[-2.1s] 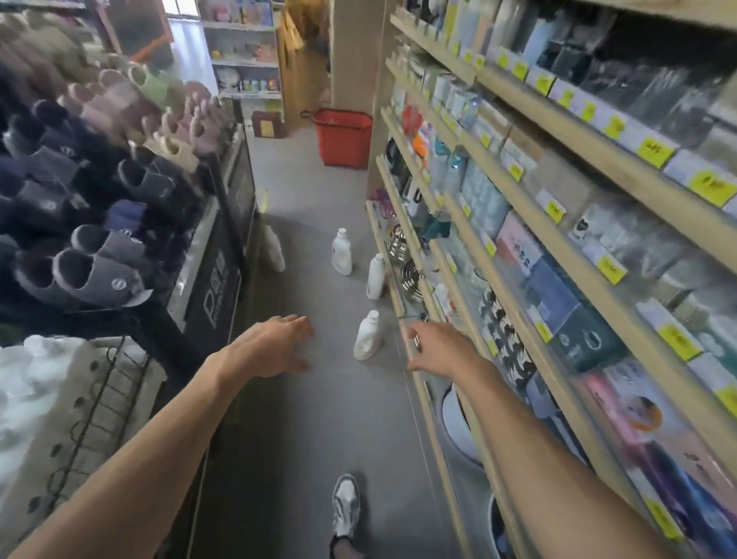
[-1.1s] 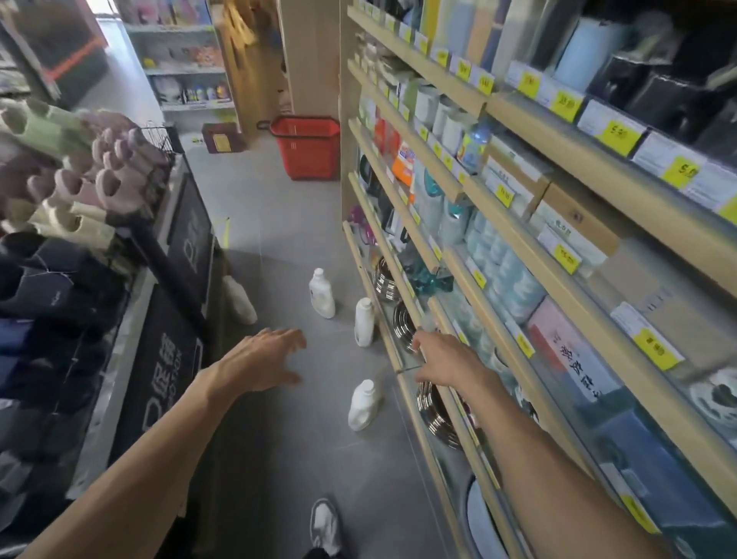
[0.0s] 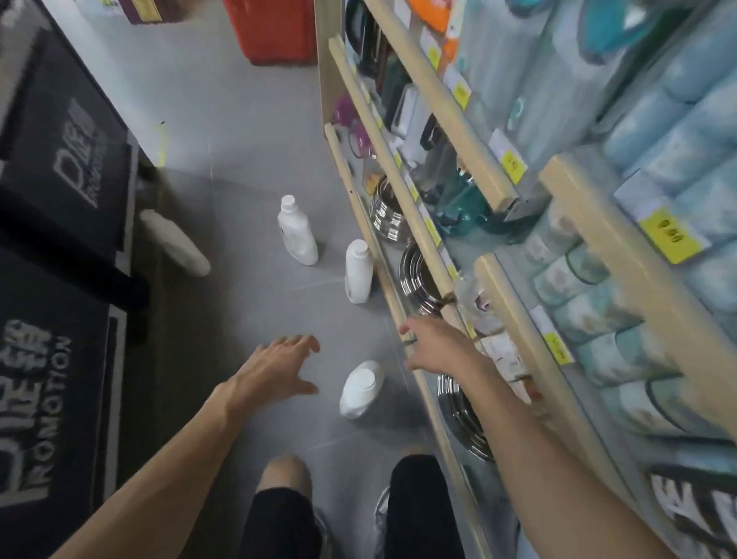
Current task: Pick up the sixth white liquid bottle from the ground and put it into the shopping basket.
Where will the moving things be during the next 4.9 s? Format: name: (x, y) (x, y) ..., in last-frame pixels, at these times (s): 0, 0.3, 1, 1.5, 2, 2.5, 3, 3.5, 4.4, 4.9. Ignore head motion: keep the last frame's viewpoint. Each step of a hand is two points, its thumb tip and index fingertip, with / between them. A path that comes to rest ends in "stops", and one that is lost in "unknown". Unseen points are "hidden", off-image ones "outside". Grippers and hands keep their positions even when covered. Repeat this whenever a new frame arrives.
white detergent bottle: (360, 390) (360, 390) (365, 387) (360, 381) (360, 381) (356, 381) (347, 350) (337, 257) (312, 95) (502, 91)
left hand: (320, 385)/(317, 344) (336, 405)/(333, 373) (358, 410)/(351, 372) (345, 395)/(348, 366) (351, 401)/(350, 367) (350, 399)/(344, 370) (334, 373)/(329, 332) (290, 289)/(285, 173) unknown
right hand: (404, 367)/(400, 330) (389, 382)/(383, 354) (377, 400)/(360, 366) (376, 399)/(371, 361) (371, 395)/(370, 367) (364, 394)/(366, 365) (361, 374)/(365, 336) (376, 297)/(391, 199) unknown

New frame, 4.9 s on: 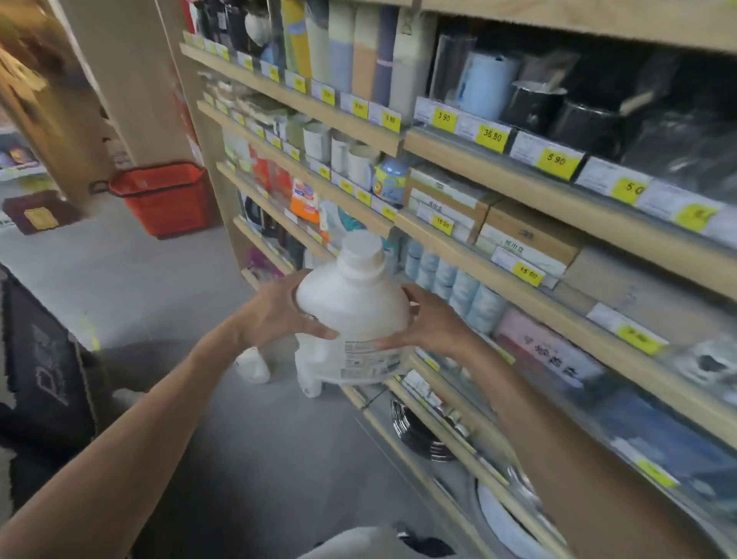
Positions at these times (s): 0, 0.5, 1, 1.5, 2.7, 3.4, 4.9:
white detergent bottle: (352, 311) (483, 378) outside outside hidden hidden hidden
left hand: (333, 339)/(334, 284) (449, 405)/(472, 335) outside outside unknown
right hand: (375, 348)/(388, 295) (497, 435)/(534, 378) outside outside unknown

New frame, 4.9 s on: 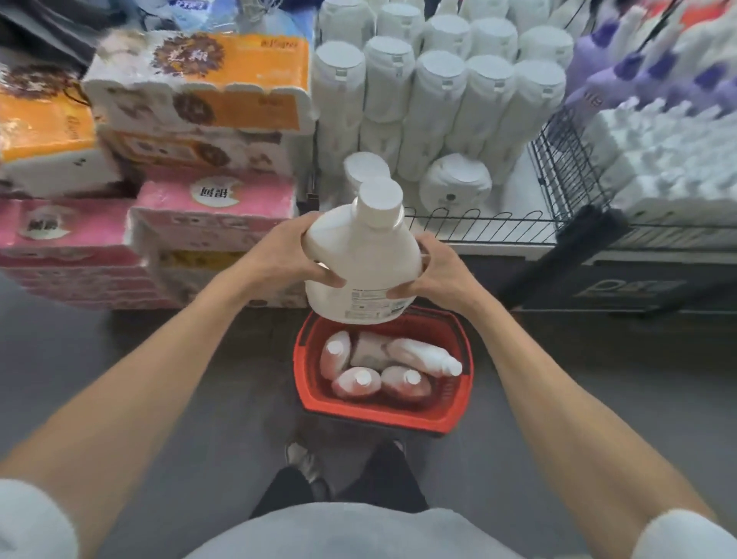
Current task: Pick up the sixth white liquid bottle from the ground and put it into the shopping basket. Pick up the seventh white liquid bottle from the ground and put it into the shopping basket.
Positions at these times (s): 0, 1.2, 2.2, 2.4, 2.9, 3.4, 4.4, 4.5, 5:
white detergent bottle: (362, 256) (392, 317) (379, 329) (375, 330) (375, 329) (376, 330) (393, 327) stops
left hand: (340, 286)/(343, 228) (379, 330)/(382, 295) (370, 333)/(371, 307) (367, 335)/(367, 311) (368, 334)/(366, 309) (370, 335)/(369, 312) (416, 307)/(423, 285) (435, 307)/(444, 287) (541, 313)/(561, 295)
right hand: (388, 297)/(398, 245) (403, 338)/(409, 307) (387, 341)/(394, 319) (384, 343)/(390, 321) (387, 342)/(391, 322) (388, 343)/(392, 323) (445, 324)/(449, 310) (462, 326)/(466, 310) (589, 386)/(596, 364)

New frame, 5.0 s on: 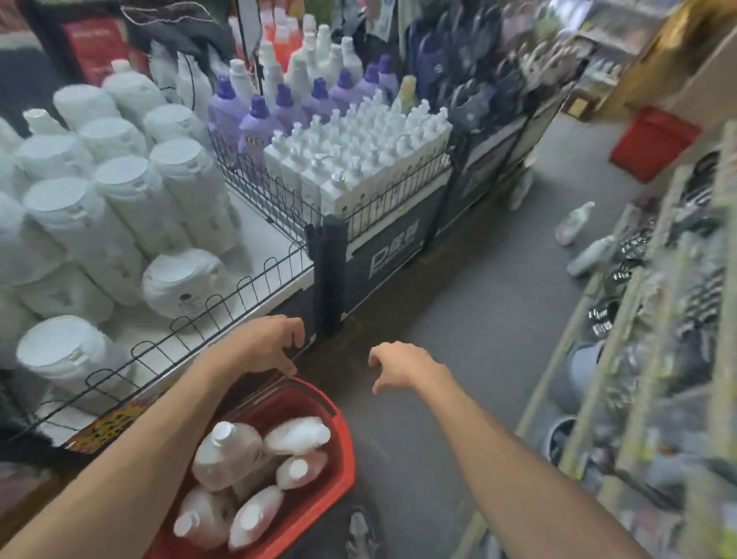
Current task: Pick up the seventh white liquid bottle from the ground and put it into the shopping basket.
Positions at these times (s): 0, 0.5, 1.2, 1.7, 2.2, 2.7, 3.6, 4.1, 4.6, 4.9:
left hand: (294, 373)/(298, 344) (456, 316)/(459, 294) (545, 250)/(548, 237) (558, 187)/(562, 180) (570, 158)/(573, 154) (593, 129)/(598, 125) (626, 102)/(632, 99) (632, 94)/(634, 91) (617, 84)/(616, 82) (613, 78)/(611, 76)
right hand: (375, 390)/(372, 362) (505, 362)/(508, 345) (594, 305)/(600, 296) (599, 238)/(604, 233) (612, 186)/(616, 182) (630, 153)/(635, 151) (666, 117)/(669, 116) (671, 106)/(671, 105) (651, 90)/(650, 89) (640, 88)/(640, 87)

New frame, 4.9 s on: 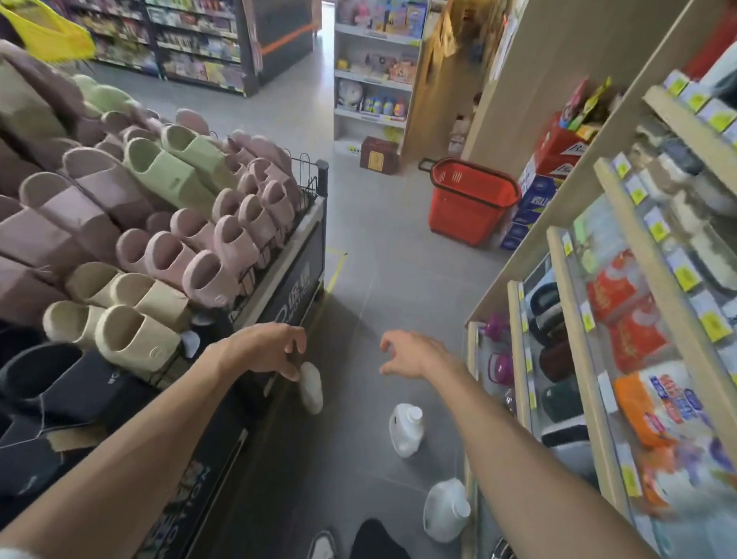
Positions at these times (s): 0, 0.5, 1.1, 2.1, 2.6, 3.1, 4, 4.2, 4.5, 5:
white detergent bottle: (310, 387) (310, 387) (310, 387) (307, 382) (313, 386) (313, 393) (293, 348) (279, 326) (262, 306) (212, 347)
left hand: (297, 378)/(303, 348) (299, 331)/(302, 313) (299, 365)/(303, 353) (312, 380)/(312, 363) (305, 391)/(306, 364) (305, 398)/(302, 377) (286, 344)/(273, 322) (270, 325)/(252, 298) (256, 318)/(231, 277) (220, 370)/(162, 330)
right hand: (380, 368)/(382, 348) (353, 324)/(352, 311) (332, 357)/(334, 347) (303, 392)/(314, 367) (318, 395)/(320, 373) (319, 397)/(321, 379) (306, 341)/(297, 318) (291, 321)/(279, 293) (281, 302)/(265, 268) (244, 331)/(209, 306)

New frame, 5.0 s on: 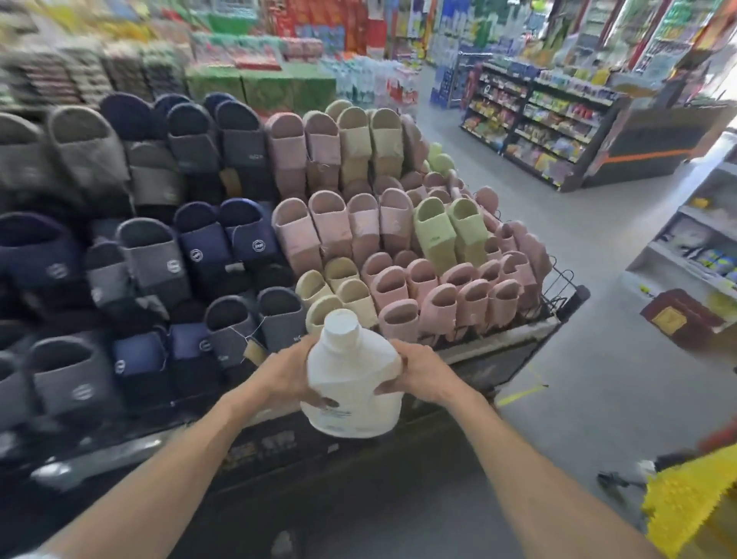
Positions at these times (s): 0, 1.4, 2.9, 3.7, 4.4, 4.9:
white detergent bottle: (351, 378) outside hidden hidden hidden hidden
left hand: (334, 405)/(331, 342) outside unknown
right hand: (374, 392)/(370, 351) outside unknown

